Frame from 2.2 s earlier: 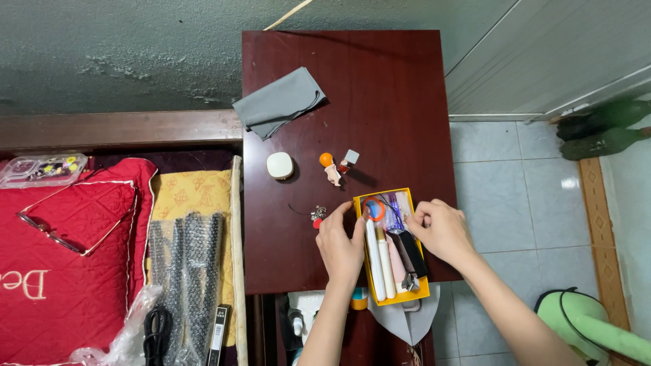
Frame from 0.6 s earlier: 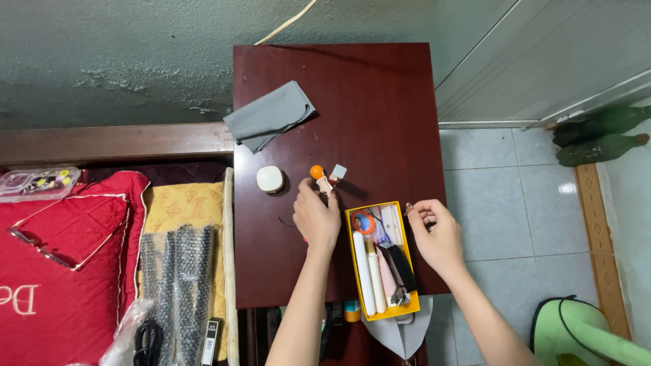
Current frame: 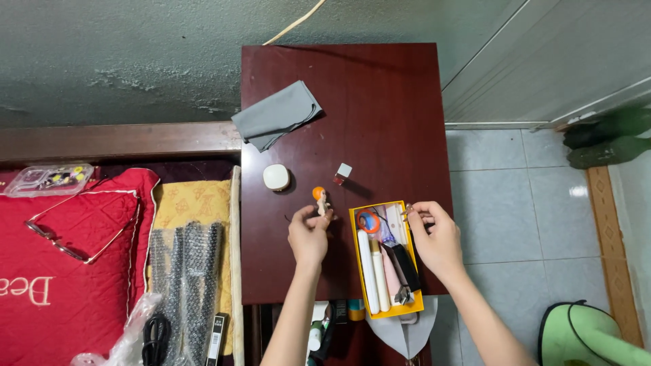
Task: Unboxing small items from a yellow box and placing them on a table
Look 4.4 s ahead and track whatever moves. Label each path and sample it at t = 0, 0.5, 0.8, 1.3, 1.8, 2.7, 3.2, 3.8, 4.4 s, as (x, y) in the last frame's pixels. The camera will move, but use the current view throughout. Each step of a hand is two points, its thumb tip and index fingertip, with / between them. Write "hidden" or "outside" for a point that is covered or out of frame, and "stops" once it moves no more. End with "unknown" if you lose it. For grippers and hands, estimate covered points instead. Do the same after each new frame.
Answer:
small doll figurine with orange head: (321, 200) (371, 220) (384, 225) (406, 204) (396, 210) (365, 217) stops
left hand: (331, 214)/(314, 209) (372, 246)/(356, 231) (383, 253)/(371, 229) (317, 238)/(304, 227) (310, 237)/(298, 235) (365, 244)/(363, 225) (367, 240)/(365, 218) (371, 246)/(372, 228) (369, 235)/(368, 228)
right hand: (412, 213)/(411, 210) (380, 236)/(382, 207) (383, 236)/(380, 227) (394, 215)/(402, 203) (392, 223)/(404, 202) (373, 225)/(378, 215) (378, 224)/(382, 213) (383, 231)/(396, 185) (387, 225)/(401, 190)

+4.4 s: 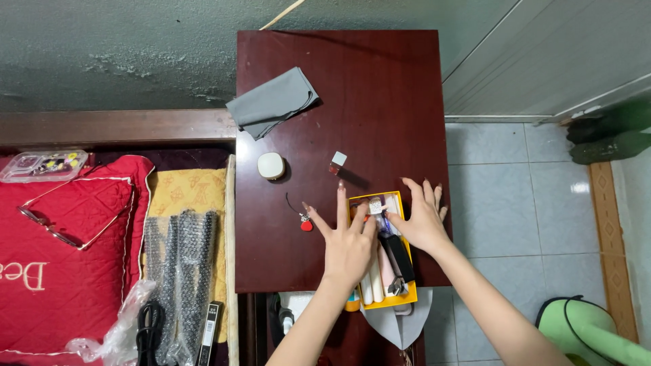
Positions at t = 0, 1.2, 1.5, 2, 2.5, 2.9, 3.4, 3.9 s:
red heart charm with black cord: (306, 225) (305, 224) (304, 223) (302, 222) (341, 220) (384, 219) (374, 213) (369, 221)
left hand: (371, 225)/(370, 218) (326, 216)/(320, 201) (314, 229)/(289, 218) (300, 228)/(293, 226) (331, 216)/(324, 211) (378, 215)/(372, 209) (347, 210)/(349, 201) (334, 215)/(337, 206)
right hand: (389, 216)/(404, 180) (383, 205)/(397, 180) (389, 204)/(397, 182) (392, 204)/(397, 187) (404, 198)/(403, 178) (393, 223)/(381, 196) (386, 217)/(385, 216) (381, 220)/(386, 221)

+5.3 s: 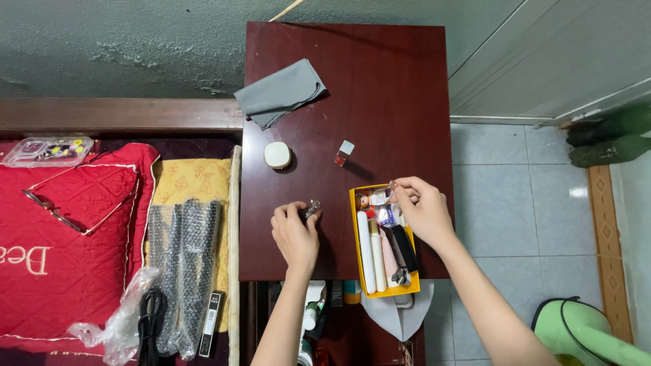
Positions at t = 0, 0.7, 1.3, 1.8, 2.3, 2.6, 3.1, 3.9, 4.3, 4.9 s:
small silver metal charm: (312, 208) (342, 203) (386, 206) (386, 201) (370, 205) (372, 207) hidden hidden hidden hidden
white rounded case: (277, 155) (277, 155) (277, 155) (277, 155) (277, 155) (277, 155) (277, 155) (277, 155) (284, 165) (327, 190)
left hand: (315, 218)/(304, 209) (344, 208)/(337, 208) (379, 210)/(379, 211) (338, 219)/(341, 209) (338, 225)/(337, 212) (338, 226)/(338, 213) (331, 219)/(330, 207) (291, 171)/(264, 137) (294, 178)/(278, 153) (345, 204)/(314, 183)
right hand: (398, 190)/(391, 184) (407, 188)/(401, 181) (405, 203)/(384, 200) (396, 205)/(393, 195) (379, 210)/(373, 198) (377, 214)/(371, 199) (394, 196)/(389, 183) (384, 163)/(377, 166) (386, 161)/(379, 164) (334, 163)/(340, 131)

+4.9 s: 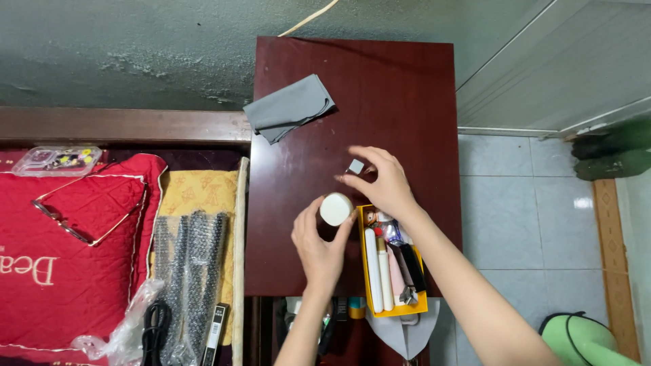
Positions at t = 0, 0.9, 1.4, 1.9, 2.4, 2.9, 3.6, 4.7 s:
white rounded case: (336, 208) (377, 228) (386, 223) (383, 224) (383, 221) (385, 217) (389, 217) (392, 217)
red lip gloss with silver cap: (354, 169) (427, 218) (422, 228) (417, 236) (418, 235) (419, 235) (426, 234) (410, 240)
left hand: (353, 221)/(321, 199) (383, 246)/(372, 212) (384, 242)/(381, 209) (379, 240)/(376, 211) (381, 237)/(369, 216) (384, 229)/(366, 217) (382, 224)/(368, 213) (388, 213)/(369, 211)
right hand: (342, 180)/(349, 148) (433, 216)/(444, 206) (421, 231)/(431, 220) (415, 239)/(425, 228) (422, 240)/(428, 227) (424, 238)/(430, 227) (433, 235)/(440, 222) (410, 247)/(412, 236)

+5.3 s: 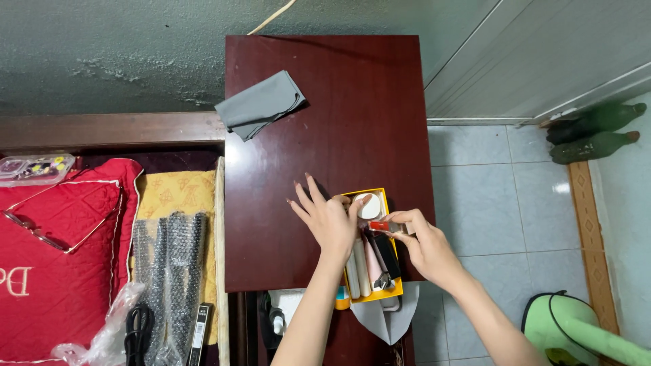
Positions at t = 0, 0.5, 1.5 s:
red lip gloss with silver cap: (389, 227) (380, 225) (369, 226)
left hand: (364, 202)/(348, 201) (363, 199)/(348, 203) (348, 212)/(343, 210)
right hand: (395, 232)/(394, 223) (382, 234)/(380, 217) (375, 239)/(381, 212)

